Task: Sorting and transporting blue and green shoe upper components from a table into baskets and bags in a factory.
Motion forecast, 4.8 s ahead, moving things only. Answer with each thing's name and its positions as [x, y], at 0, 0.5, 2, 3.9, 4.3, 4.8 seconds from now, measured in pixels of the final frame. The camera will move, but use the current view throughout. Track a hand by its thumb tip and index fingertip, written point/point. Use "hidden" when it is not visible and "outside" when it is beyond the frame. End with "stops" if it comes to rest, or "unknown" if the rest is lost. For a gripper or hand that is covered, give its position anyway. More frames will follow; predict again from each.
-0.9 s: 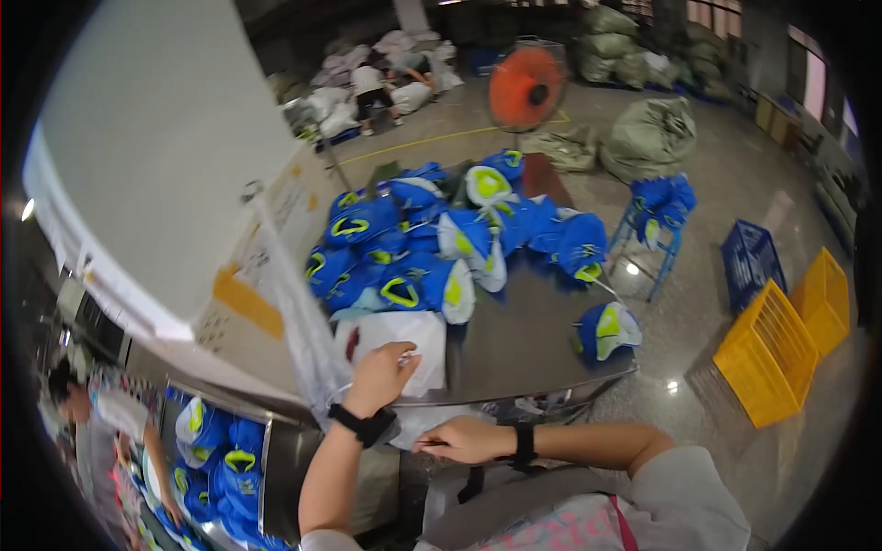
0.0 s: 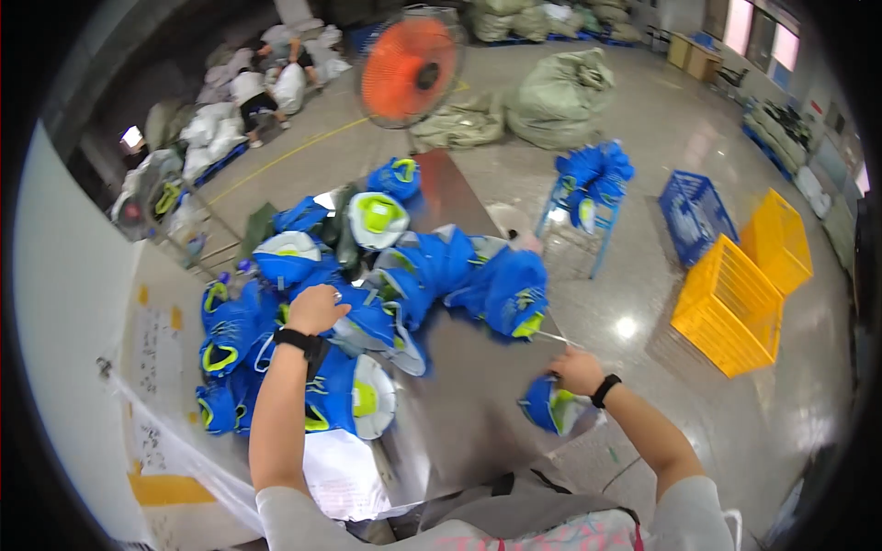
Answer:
left hand: [349, 310]/[335, 303] [352, 332]/[348, 322] unknown
right hand: [568, 383]/[560, 372] [558, 355]/[556, 343] unknown

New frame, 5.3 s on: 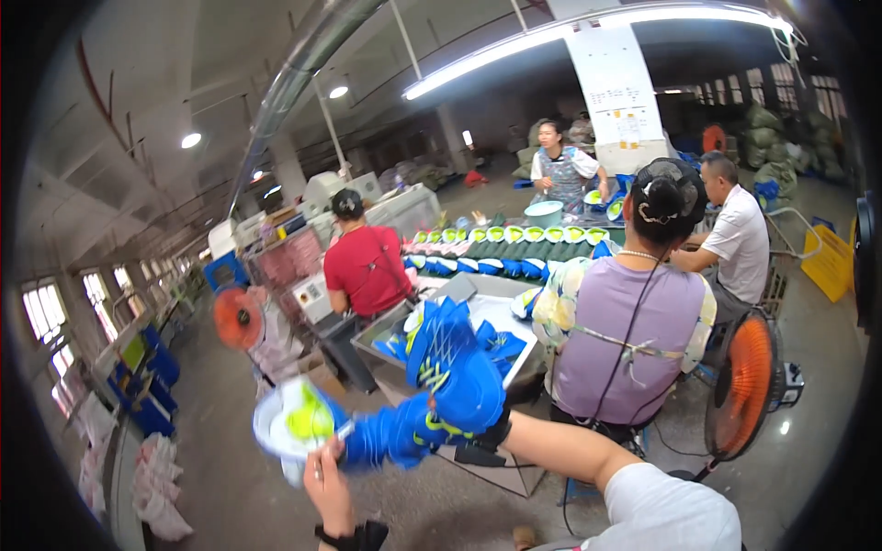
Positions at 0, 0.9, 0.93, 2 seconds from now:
strung bundle of blue and green shoe uppers: [407, 420] [452, 331] [452, 333] [429, 334]
left hand: [327, 454]/[336, 448] [401, 336]/[403, 341] [402, 338]/[403, 343] [433, 368]/[435, 371]
right hand: [443, 383]/[433, 379] [497, 344]/[504, 340] [499, 344]/[505, 341] [451, 340]/[446, 334]

